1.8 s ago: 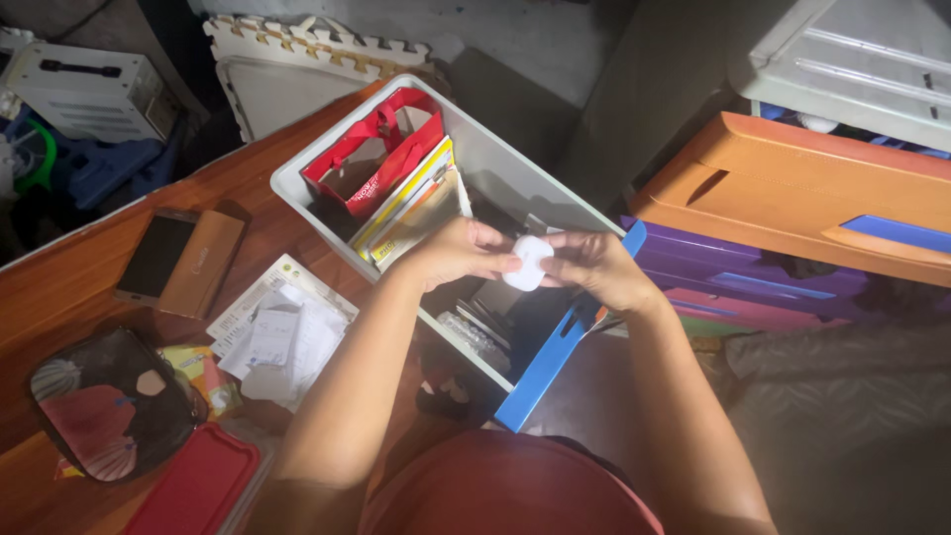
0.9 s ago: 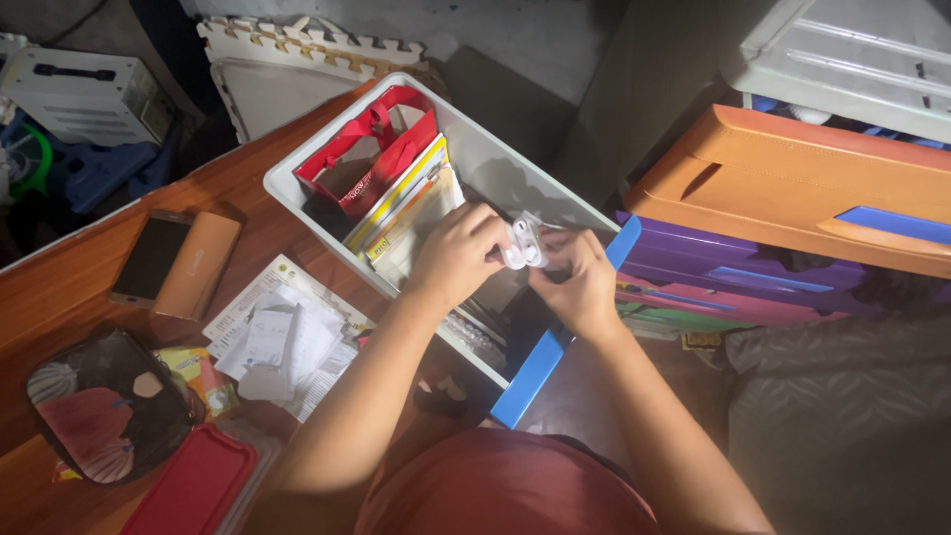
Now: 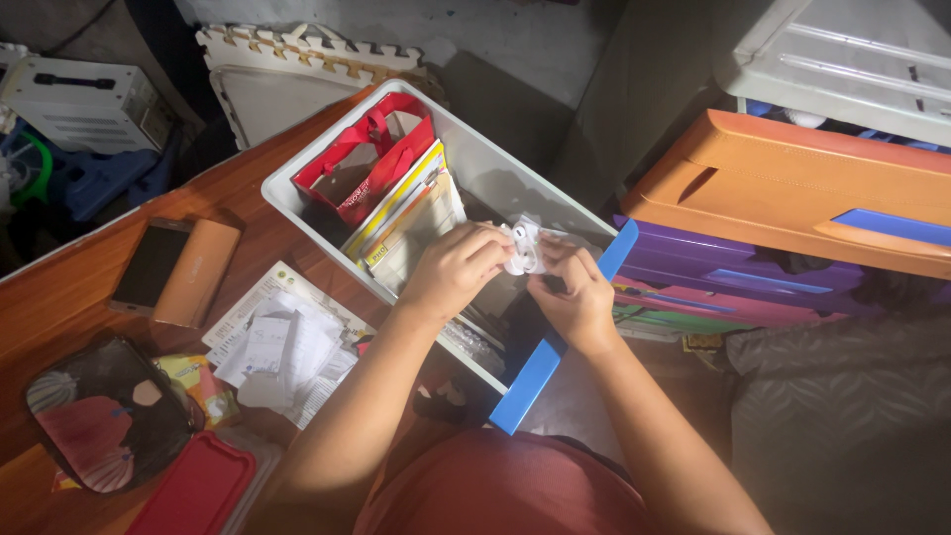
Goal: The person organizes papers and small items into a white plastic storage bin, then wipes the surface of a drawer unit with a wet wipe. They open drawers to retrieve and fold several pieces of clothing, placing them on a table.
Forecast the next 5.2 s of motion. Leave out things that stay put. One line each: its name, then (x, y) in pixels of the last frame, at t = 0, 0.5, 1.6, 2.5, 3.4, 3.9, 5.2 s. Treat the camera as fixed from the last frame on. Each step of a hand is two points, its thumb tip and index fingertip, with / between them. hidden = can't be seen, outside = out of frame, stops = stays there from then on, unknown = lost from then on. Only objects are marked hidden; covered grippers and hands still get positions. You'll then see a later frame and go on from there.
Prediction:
small folded white receipt: hidden hidden hidden hidden (546, 214) (394, 303) (264, 336)
small printed card: hidden hidden hidden hidden (503, 172) (332, 242) hidden
left hand: (503, 268)/(503, 255) (505, 264)/(517, 244) (498, 290)/(498, 275) (488, 267)/(494, 262) (498, 200)/(492, 186) (315, 259)/(333, 243) (255, 328)/(262, 325)
right hand: (535, 270)/(553, 271) (533, 269)/(543, 258) (555, 253)/(526, 217) (549, 232)/(548, 225) (570, 176)/(574, 177) (411, 270)/(414, 238) (298, 395)/(278, 400)

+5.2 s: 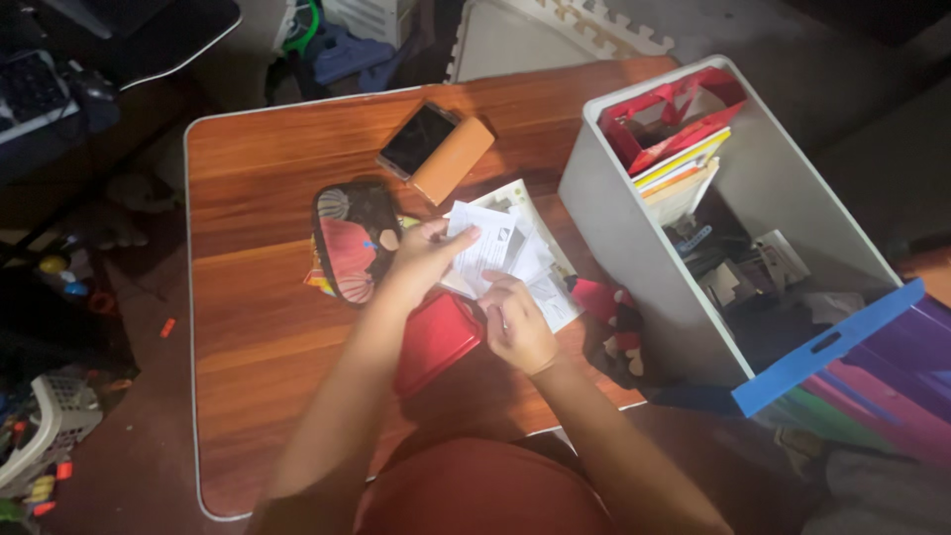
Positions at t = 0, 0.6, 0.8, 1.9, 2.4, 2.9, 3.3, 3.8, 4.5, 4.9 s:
small folded white receipt: (481, 244) (492, 255) (497, 265) (497, 265) hidden hidden hidden hidden hidden hidden
small printed card: hidden (474, 207) (455, 223) (462, 256) hidden hidden hidden hidden hidden hidden
bundle of yellow and cream booklets: (681, 174) (681, 174) (681, 174) (681, 174) (681, 174) (681, 174) (681, 174) (691, 196) stops
left hand: (474, 234)/(470, 236) (479, 228)/(482, 214) (449, 223)/(463, 202) (442, 248)/(461, 239) (657, 235)/(666, 225) (626, 363)/(629, 317) (647, 308)/(662, 301) (611, 223)/(621, 212) (589, 228)/(610, 218) (594, 228)/(604, 217)
right hand: (490, 304)/(485, 298) (484, 307)/(483, 288) (467, 319)/(481, 304) (627, 421)/(626, 401) (711, 428)/(710, 407) (659, 389)/(686, 360) (682, 381)/(687, 365) (674, 377)/(680, 359) (584, 315)/(585, 307) (603, 286)/(607, 288)

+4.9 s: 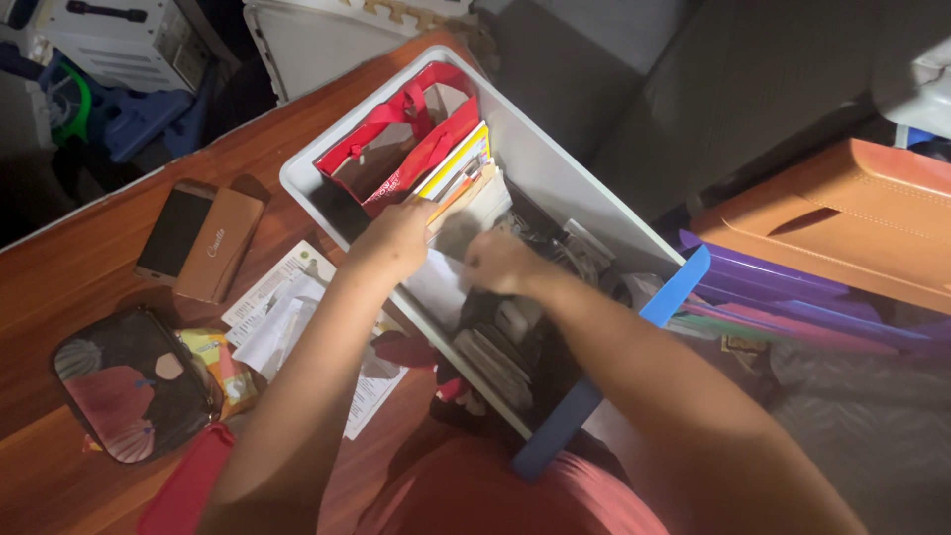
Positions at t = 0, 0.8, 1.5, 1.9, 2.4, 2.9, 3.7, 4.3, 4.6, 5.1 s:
folded printed white paper: (435, 285) hidden hidden (472, 224) (455, 224) (431, 245) (283, 308) (211, 331) (236, 364) (67, 347)
blank white paper slip: hidden hidden hidden hidden hidden hidden hidden (429, 206) (215, 356) (84, 449)
left hand: (424, 227)/(435, 208) (415, 224)/(436, 203) (431, 209)/(432, 189) (392, 171)/(396, 152) (428, 267)/(417, 205) (396, 278)/(402, 229) (263, 274)/(204, 278) (185, 324)/(192, 306) (219, 319)/(234, 304) (172, 364)/(166, 344)
right hand: (465, 277)/(474, 275) (475, 321)/(429, 304) (425, 296)/(427, 291) (518, 213)/(511, 197) (511, 235)/(497, 215) (482, 270)/(470, 251) (451, 293)/(438, 284) (476, 209)/(467, 198) (372, 325)/(309, 304) (277, 378)/(209, 361)

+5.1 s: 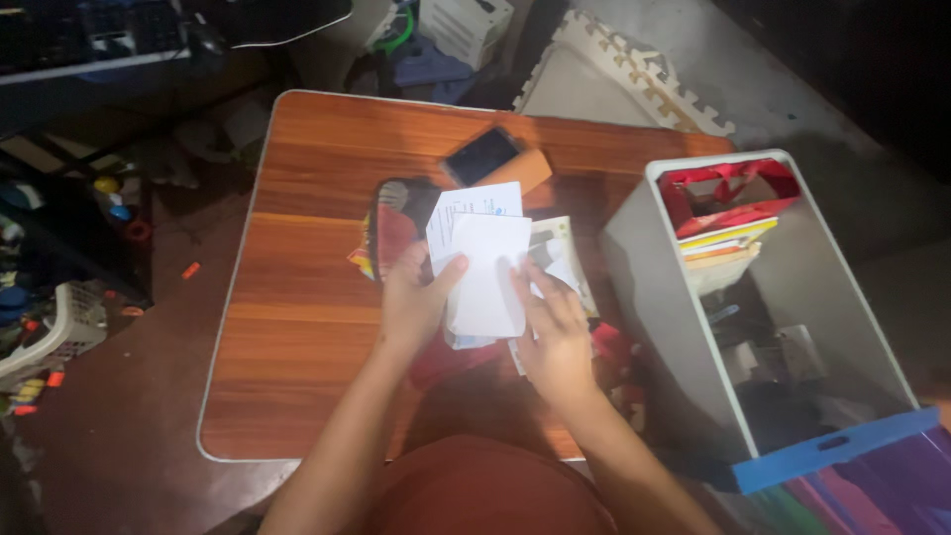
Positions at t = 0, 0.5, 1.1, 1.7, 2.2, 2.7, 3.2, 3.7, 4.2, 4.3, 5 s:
stack of documents and receipts: (557, 267) (557, 267) (557, 267) (557, 267) (557, 267) (557, 267) (557, 267) (557, 267) (524, 290) (523, 291) (527, 306)
folded printed white paper: (470, 207) (388, 229) (292, 331) stops
blank white paper slip: (487, 275) (413, 275) (282, 374) stops
left hand: (464, 259)/(457, 244) (374, 255)/(362, 241) (325, 249)/(280, 223) (623, 298)/(629, 259) (623, 274)/(614, 245) (641, 272)/(637, 239) (502, 258)/(507, 239) (493, 259)/(492, 236) (497, 282)/(503, 244) (499, 287)/(499, 248) (498, 307)/(481, 240)
right hand: (526, 315)/(511, 272) (484, 291)/(492, 269) (509, 297)/(509, 284) (650, 329)/(635, 299) (604, 359)/(602, 351) (636, 338)/(623, 328) (729, 258)/(721, 243) (516, 356)/(525, 329) (535, 306)/(545, 288) (542, 293)/(559, 275) (528, 309)/(554, 297)

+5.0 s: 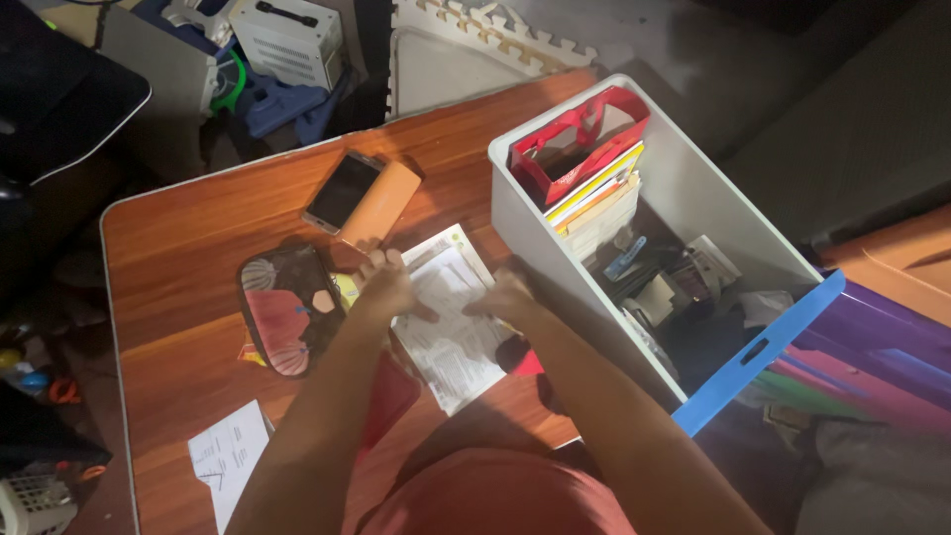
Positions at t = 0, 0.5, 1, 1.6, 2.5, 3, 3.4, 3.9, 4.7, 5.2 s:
stack of documents and receipts: (452, 317) (448, 276) (582, 154) (645, 177) (608, 203) (624, 201) (626, 195) (656, 189) (637, 202) (642, 202)
left hand: (435, 320)/(394, 260) (427, 272)/(332, 204) (549, 154)/(536, 136) (613, 209)/(596, 201) (558, 198)/(570, 164) (595, 201)/(585, 166) (577, 206)/(568, 194) (602, 165)/(602, 155) (599, 196)/(594, 182) (601, 201)/(607, 172)
right hand: (465, 309)/(490, 284) (462, 262)/(462, 244) (609, 147)/(614, 121) (635, 192)/(662, 162) (608, 253)/(630, 211) (617, 256)/(624, 223) (613, 256)/(621, 226) (664, 229)/(665, 215) (629, 231)/(632, 207) (599, 236)/(605, 236)

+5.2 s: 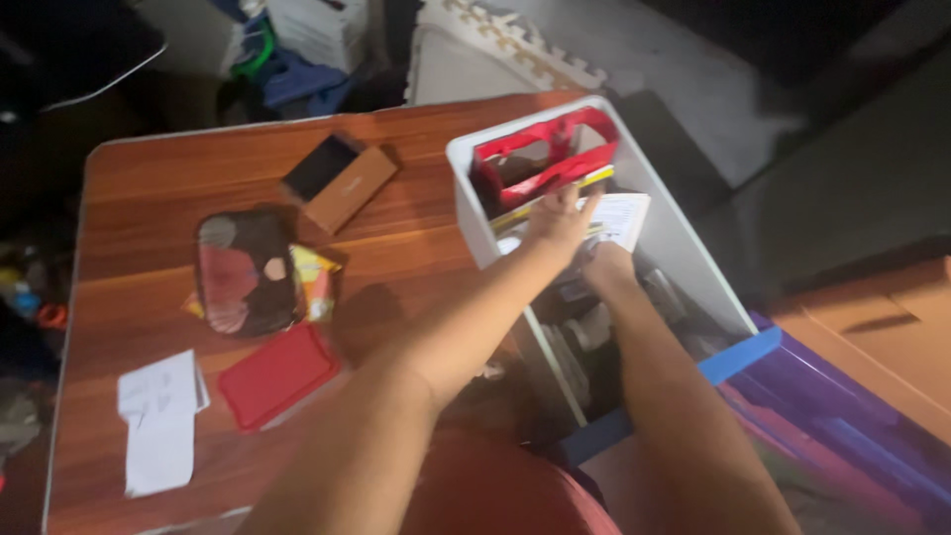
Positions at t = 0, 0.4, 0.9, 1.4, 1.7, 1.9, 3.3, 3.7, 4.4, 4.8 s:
stack of documents and receipts: (612, 223) (568, 251) (579, 230) (582, 225) (633, 220) (592, 217) stops
tan glasses case: (351, 189) (351, 189) (375, 184) (374, 135) (585, 219) (600, 255) (581, 285) (579, 280) (600, 295) (600, 295)
smartphone: (319, 166) (319, 166) (319, 166) (319, 166) (319, 166) (319, 166) (329, 175) (348, 183) (598, 250) hidden
left hand: (581, 218)/(591, 189) (467, 204)/(451, 170) (370, 220)/(335, 199) (383, 162)/(371, 165) (557, 260)/(556, 221) (550, 290)/(551, 255) (336, 209)/(278, 176) (354, 191)/(331, 198) (566, 263)/(561, 256) (548, 250)/(549, 238)
right hand: (578, 254)/(585, 255) (571, 266)/(589, 257) (598, 280)/(591, 248) (584, 267)/(606, 253) (587, 263)/(593, 254) (595, 268)/(594, 260) (611, 296)/(609, 279) (598, 295)/(600, 277) (607, 256)/(607, 258) (563, 220)/(559, 219)

